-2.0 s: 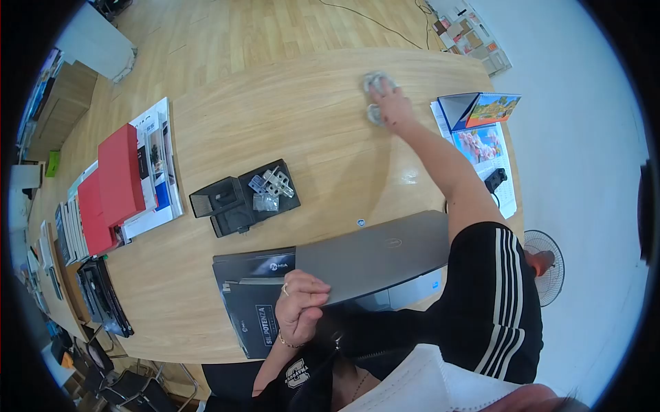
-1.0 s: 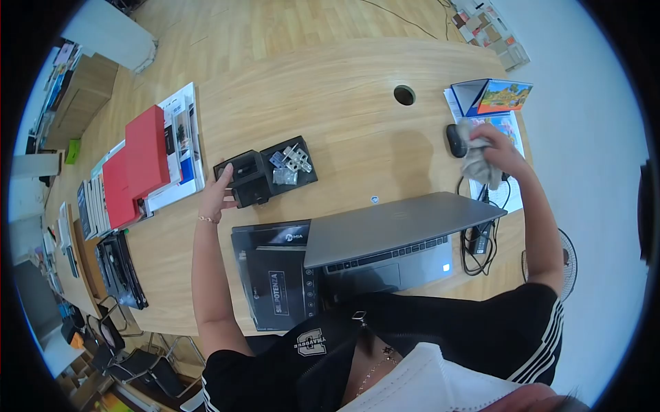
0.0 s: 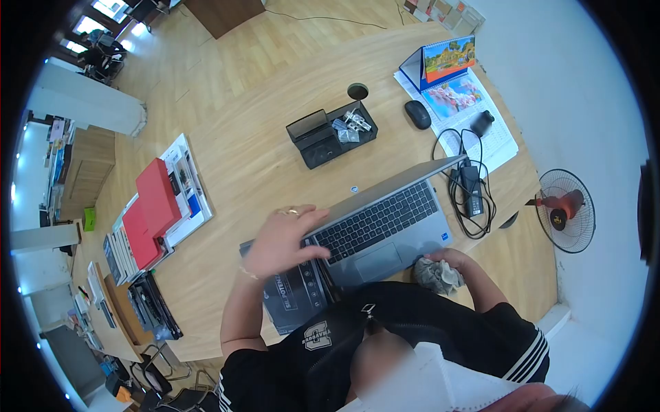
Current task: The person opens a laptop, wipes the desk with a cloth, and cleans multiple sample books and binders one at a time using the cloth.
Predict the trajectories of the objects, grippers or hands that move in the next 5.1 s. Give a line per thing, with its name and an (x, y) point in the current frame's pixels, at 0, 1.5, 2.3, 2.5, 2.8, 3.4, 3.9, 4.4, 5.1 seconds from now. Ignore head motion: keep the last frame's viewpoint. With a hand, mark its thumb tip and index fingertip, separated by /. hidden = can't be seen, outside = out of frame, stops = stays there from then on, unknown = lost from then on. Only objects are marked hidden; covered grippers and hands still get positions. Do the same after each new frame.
crumpled grey-white cloth: (437, 275) (418, 245) (412, 159) (405, 131) (393, 130) (297, 166) (247, 318) (241, 373) (235, 307)
grey laptop: (379, 224) (357, 170) (352, 176) (352, 176) (351, 170) (356, 164) (340, 184) stops
left hand: (327, 245)/(325, 212) (287, 129)/(284, 116) (254, 259)/(236, 242) (253, 158)/(235, 139) (262, 115)/(265, 121) (271, 130)/(267, 116) (243, 306)/(236, 286) (232, 373)/(230, 365) (245, 316)/(226, 303)
right hand: (426, 255)/(423, 263) (406, 223)/(405, 229) (414, 153)/(425, 135) (412, 120)/(428, 112) (393, 126)/(407, 117) (301, 162)/(303, 145) (258, 332)/(237, 317) (333, 310)/(329, 298) (396, 322)/(396, 322)

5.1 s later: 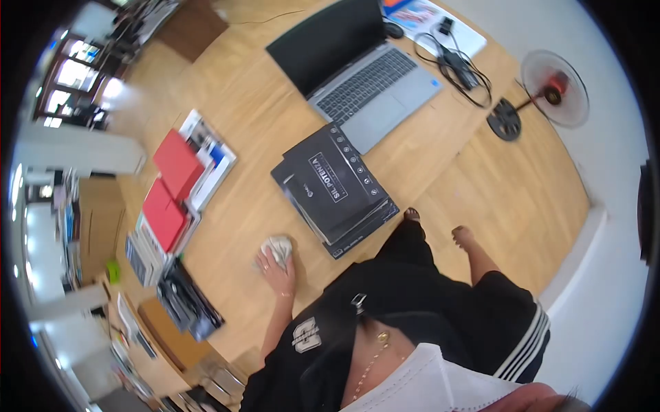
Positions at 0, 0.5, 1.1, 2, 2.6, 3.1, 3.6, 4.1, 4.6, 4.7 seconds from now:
crumpled grey-white cloth: (276, 250) (279, 253) (282, 254) (288, 258) (288, 262) (264, 273) (230, 297) (222, 304) (223, 307) (222, 313)
black SIL.POTENZA sample book: (330, 178) (330, 178) (330, 178) (330, 178) (333, 179) (338, 218) (337, 246) (261, 282) (250, 289) (250, 289)
left hand: (290, 258)/(266, 248) (293, 265)/(270, 250) (296, 264)/(274, 249) (299, 269)/(281, 255) (298, 270)/(281, 258) (264, 275)/(255, 266) (224, 299)/(219, 291) (212, 312)/(208, 299) (212, 316)/(210, 302) (214, 321)/(209, 307)
right hand: (451, 231)/(451, 234) (382, 305)/(380, 299) (384, 282)/(385, 276) (426, 207)/(424, 206) (372, 189)/(373, 176) (366, 243)/(384, 218) (357, 266)/(367, 236) (276, 306)/(279, 281) (285, 283)/(278, 268) (280, 275)/(274, 255)

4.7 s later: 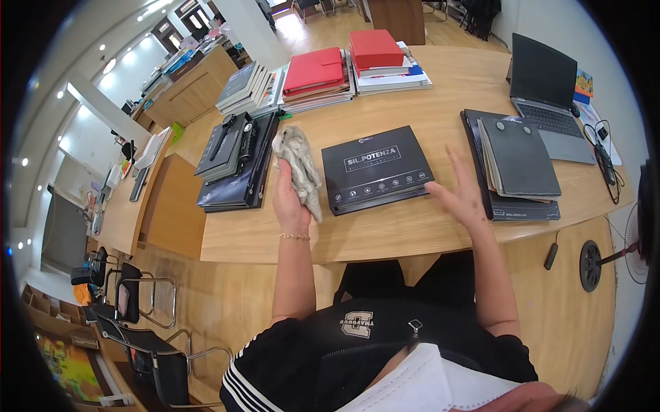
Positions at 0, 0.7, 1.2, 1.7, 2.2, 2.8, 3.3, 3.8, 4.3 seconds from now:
crumpled grey-white cloth: (299, 167) (391, 147) (409, 177) (324, 166) (400, 175) (353, 158) (376, 151) (412, 147) (378, 176)
black SIL.POTENZA sample book: (375, 168) (376, 170) (379, 167) (380, 168) (384, 165) (389, 172) (390, 171) (384, 169) (378, 169)
left hand: (280, 160)/(291, 146) (407, 157)/(399, 132) (411, 191)/(427, 174) (315, 164)/(313, 141) (400, 195)/(411, 173) (332, 147)/(330, 129) (373, 163)/(372, 137) (410, 163)/(416, 137) (370, 189)/(381, 168)
right hand: (434, 178)/(449, 149) (415, 188)/(425, 165) (419, 196)/(438, 173) (415, 197)/(417, 175) (414, 202)/(444, 158) (410, 211)/(423, 169) (413, 199)/(415, 181) stops

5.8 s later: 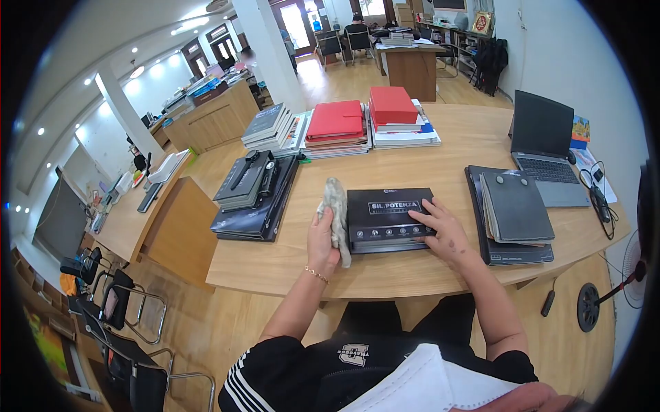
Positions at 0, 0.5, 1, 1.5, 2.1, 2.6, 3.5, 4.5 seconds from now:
crumpled grey-white cloth: (335, 214) (353, 171) (352, 176) (340, 174) (416, 171) (395, 201) (399, 178) (418, 220)
black SIL.POTENZA sample book: (391, 217) (406, 183) (401, 187) (399, 182) (407, 176) (411, 179) (416, 184) (402, 179)
left hand: (328, 206)/(333, 200) (367, 167)/(348, 147) (352, 159)/(350, 163) (326, 161)/(324, 157) (424, 189)/(424, 161) (384, 214)/(404, 207) (385, 191)/(403, 181) (410, 234)/(434, 230)
right hand: (418, 240)/(412, 213) (425, 181)/(427, 178) (434, 185)/(439, 141) (432, 172)/(433, 157) (447, 151)/(439, 158) (449, 153)/(442, 157) (444, 157)/(439, 161) (431, 176)/(433, 164)

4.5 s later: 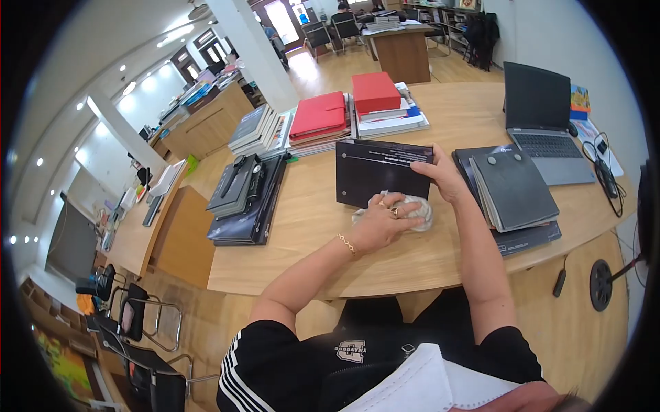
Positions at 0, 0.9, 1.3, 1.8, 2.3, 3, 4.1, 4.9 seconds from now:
crumpled grey-white cloth: (404, 212) (338, 183) (334, 158) (322, 159) (331, 175) (395, 182) (419, 176) (444, 188)
black SIL.POTENZA sample book: (383, 171) (386, 174) (372, 170) (385, 166) (395, 166) (393, 180) (393, 206) (403, 205)
left hand: (397, 227)/(421, 222) (333, 160)/(335, 161) (317, 157)/(343, 157) (324, 159)/(333, 155) (341, 165)/(328, 154) (412, 194)/(408, 171) (372, 221)/(353, 178) (382, 236)/(362, 176)
right hand: (412, 165)/(416, 151) (412, 160)/(419, 146) (410, 193)/(406, 157) (451, 136)/(424, 135) (430, 152)/(424, 152) (427, 158)/(418, 165) (411, 173)/(413, 153) (438, 174)/(441, 157)

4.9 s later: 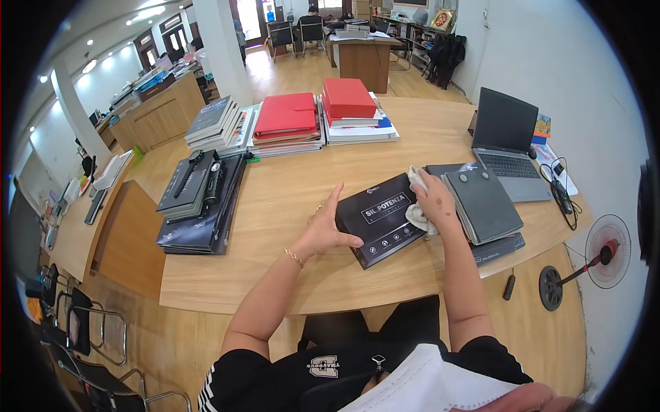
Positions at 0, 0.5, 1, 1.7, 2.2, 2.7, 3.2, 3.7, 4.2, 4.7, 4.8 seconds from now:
crumpled grey-white cloth: (419, 201) (421, 205) (383, 174) (425, 212) (414, 217) (435, 195) (469, 151) (373, 198) (341, 233) (366, 217) (366, 217)
black SIL.POTENZA sample book: (384, 217) (380, 217) (358, 226) (354, 219) (354, 218) (364, 217) (367, 217) (356, 220) (369, 228) (392, 216) (393, 216)
left hand: (362, 248)/(339, 184) (353, 243)/(337, 189) (312, 181)/(324, 190) (301, 191)/(303, 196) (302, 183)/(310, 185) (322, 190)/(317, 180) (322, 191)/(319, 185) (312, 188)/(311, 181) (294, 187)/(301, 185) (369, 263)/(342, 189) (369, 262)/(341, 187)
right hand: (414, 187)/(418, 171) (423, 180)/(423, 170) (404, 140)/(388, 128) (427, 184)/(425, 178) (410, 191)/(406, 186) (448, 170)/(446, 165) (497, 131)/(504, 120) (351, 204)/(353, 180) (341, 239)/(328, 220) (363, 220)/(357, 198) (362, 221)/(357, 198)

